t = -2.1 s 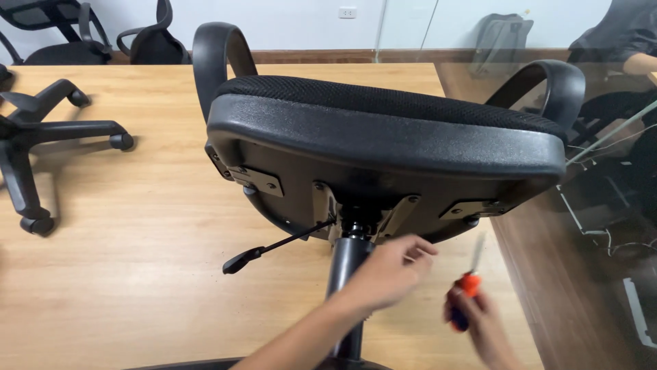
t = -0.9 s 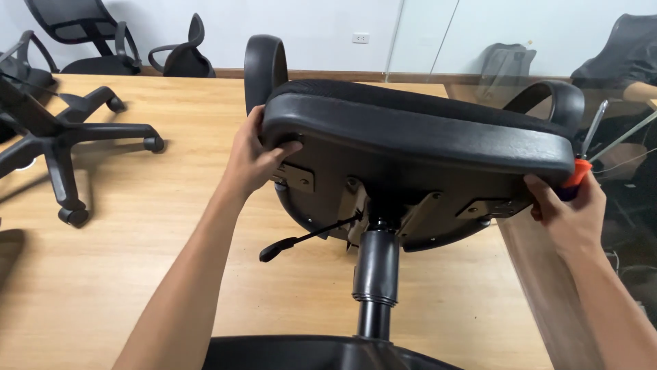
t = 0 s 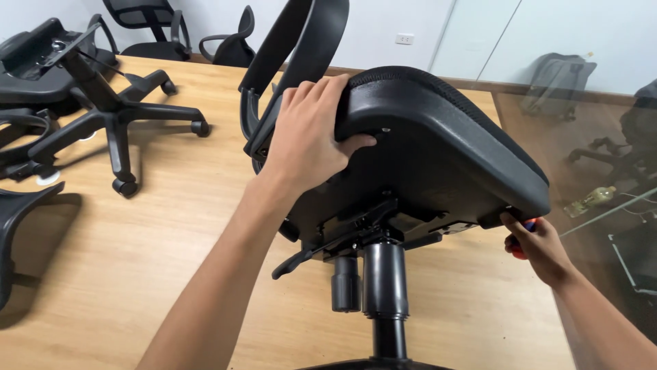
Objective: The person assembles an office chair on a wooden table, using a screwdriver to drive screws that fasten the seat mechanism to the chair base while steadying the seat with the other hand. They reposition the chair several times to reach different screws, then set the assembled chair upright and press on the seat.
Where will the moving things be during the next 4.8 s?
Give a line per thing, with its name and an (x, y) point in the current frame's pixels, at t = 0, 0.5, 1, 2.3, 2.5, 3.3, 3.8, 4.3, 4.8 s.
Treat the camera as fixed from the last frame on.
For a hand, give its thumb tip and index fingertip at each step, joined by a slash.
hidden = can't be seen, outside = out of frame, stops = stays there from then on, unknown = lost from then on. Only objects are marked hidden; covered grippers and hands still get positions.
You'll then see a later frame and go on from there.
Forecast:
black office chair with mesh back: (395, 175) (384, 177) (378, 177) (377, 177) (378, 177) (377, 178) (373, 171) stops
orange and blue screwdriver: (524, 231) (489, 237) (381, 258) (374, 255) (375, 256) (374, 256) (377, 232) (378, 248) (382, 250)
left hand: (371, 143)/(348, 78) (345, 145)/(318, 81) (335, 144)/(305, 74) (329, 145)/(292, 81) (328, 145)/(291, 81) (335, 148)/(303, 79) (342, 136)/(298, 80) (339, 138)/(295, 83) (337, 136)/(289, 79)
right hand: (504, 216)/(507, 228) (490, 241)/(474, 254) (374, 257)/(366, 275) (368, 254)/(365, 276) (369, 253)/(366, 275) (362, 237)/(371, 253) (371, 236)/(385, 240) (364, 233)/(361, 254) (385, 223)/(366, 248)

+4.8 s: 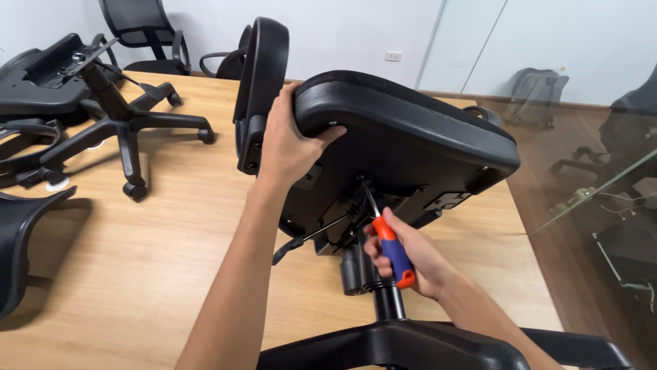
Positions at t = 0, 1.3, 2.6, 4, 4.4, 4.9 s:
black office chair with mesh back: (376, 162) (375, 174) (374, 177) (356, 169) (375, 168) (437, 176)
orange and blue screwdriver: (386, 233) (444, 243) (459, 232) (444, 134) (496, 157) (587, 205)
left hand: (344, 132)/(302, 83) (423, 151)/(448, 116) (429, 146)/(450, 113) (219, 172)/(234, 163) (290, 172)/(263, 137) (384, 150)/(362, 108)
right hand: (388, 209)/(371, 233) (439, 228)/(432, 246) (453, 232)/(460, 252) (425, 163)/(443, 112) (470, 169)/(492, 135) (554, 211)/(565, 204)

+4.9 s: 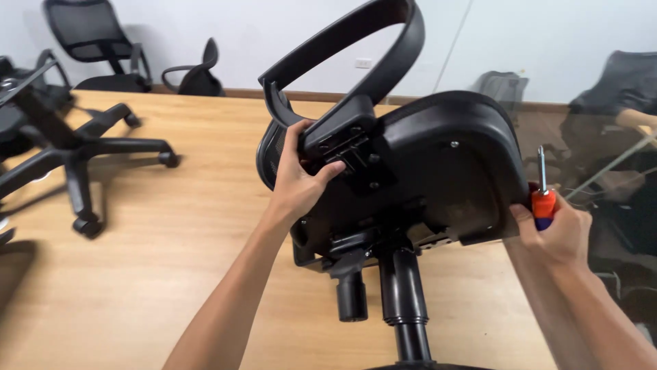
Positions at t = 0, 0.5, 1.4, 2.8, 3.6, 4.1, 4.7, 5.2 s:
black office chair with mesh back: (400, 185) (415, 184) (384, 192) (398, 191) (392, 191) stops
orange and blue screwdriver: (543, 199) (538, 211) (515, 187) (568, 237) (349, 278) (347, 275) (348, 276) (345, 269)
left hand: (343, 165)/(317, 125) (403, 130)/(377, 97) (318, 215)/(298, 162) (361, 179)/(341, 140) (358, 177)/(336, 137) stops
right hand: (514, 208)/(523, 199) (517, 218)/(519, 219) (493, 195)/(501, 185) (566, 249)/(553, 269) (336, 273)/(347, 289) (333, 272)/(338, 290) (333, 275)/(346, 289) (336, 277)/(355, 285)

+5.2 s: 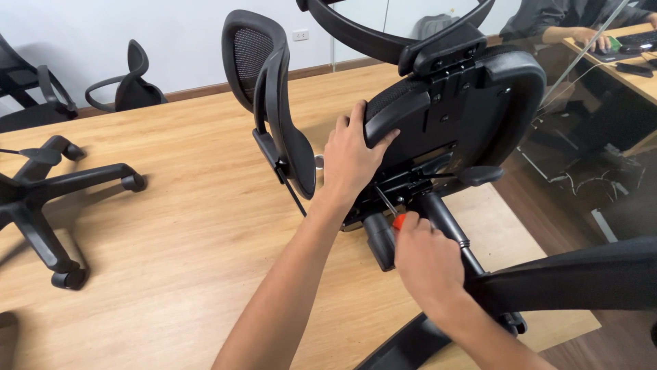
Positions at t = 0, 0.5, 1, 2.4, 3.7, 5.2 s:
left hand: (398, 134)/(362, 101) (398, 133)/(362, 100) (398, 135)/(362, 101) (397, 132)/(361, 99) (318, 197)/(322, 216) (314, 193)/(317, 201)
right hand: (397, 232)/(415, 235) (410, 215)/(405, 237) (402, 230)/(419, 227) (410, 237)/(409, 236) (419, 234)/(413, 234) (417, 224)/(413, 232)

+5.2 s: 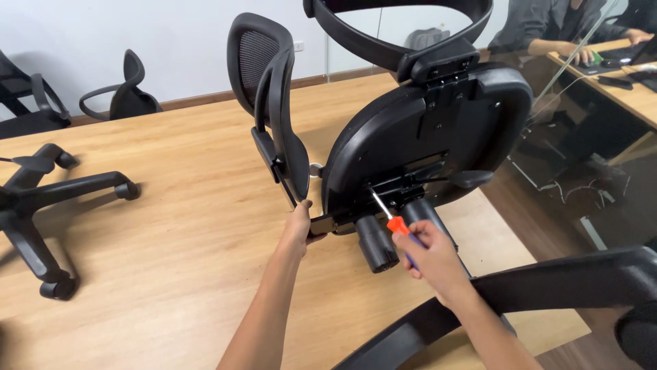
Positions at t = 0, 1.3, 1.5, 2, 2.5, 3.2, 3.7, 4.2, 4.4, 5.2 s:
black office chair with mesh back: (421, 146) (420, 147) (419, 144) (421, 146) (421, 142) (423, 142) (427, 141) (428, 143) (429, 144) (434, 142)
orange and blue screwdriver: (399, 227) (393, 227) (398, 225) (398, 225) (402, 219) (408, 219) (402, 226) (402, 223) (409, 220) (415, 219)
right hand: (407, 229)/(403, 237) (400, 224)/(392, 232) (401, 227)/(400, 230) (413, 218)/(396, 225) (400, 226)/(405, 220) (407, 235)/(410, 222) (419, 217)/(402, 230) (400, 231)/(409, 215) (420, 217)/(408, 222) (421, 209)/(408, 221)

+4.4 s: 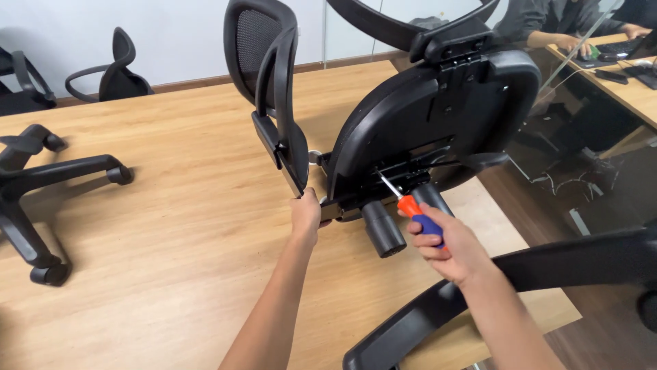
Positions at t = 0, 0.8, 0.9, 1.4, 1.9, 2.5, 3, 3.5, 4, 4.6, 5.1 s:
right hand: (422, 206)/(409, 210) (423, 198)/(410, 209) (422, 200)/(412, 208) (412, 215)/(422, 201) (421, 202)/(406, 212) (417, 210)/(417, 205) (417, 218)/(419, 213) (423, 202)/(415, 217) (407, 219)/(415, 204) (418, 196)/(405, 213) (409, 213)/(417, 194)

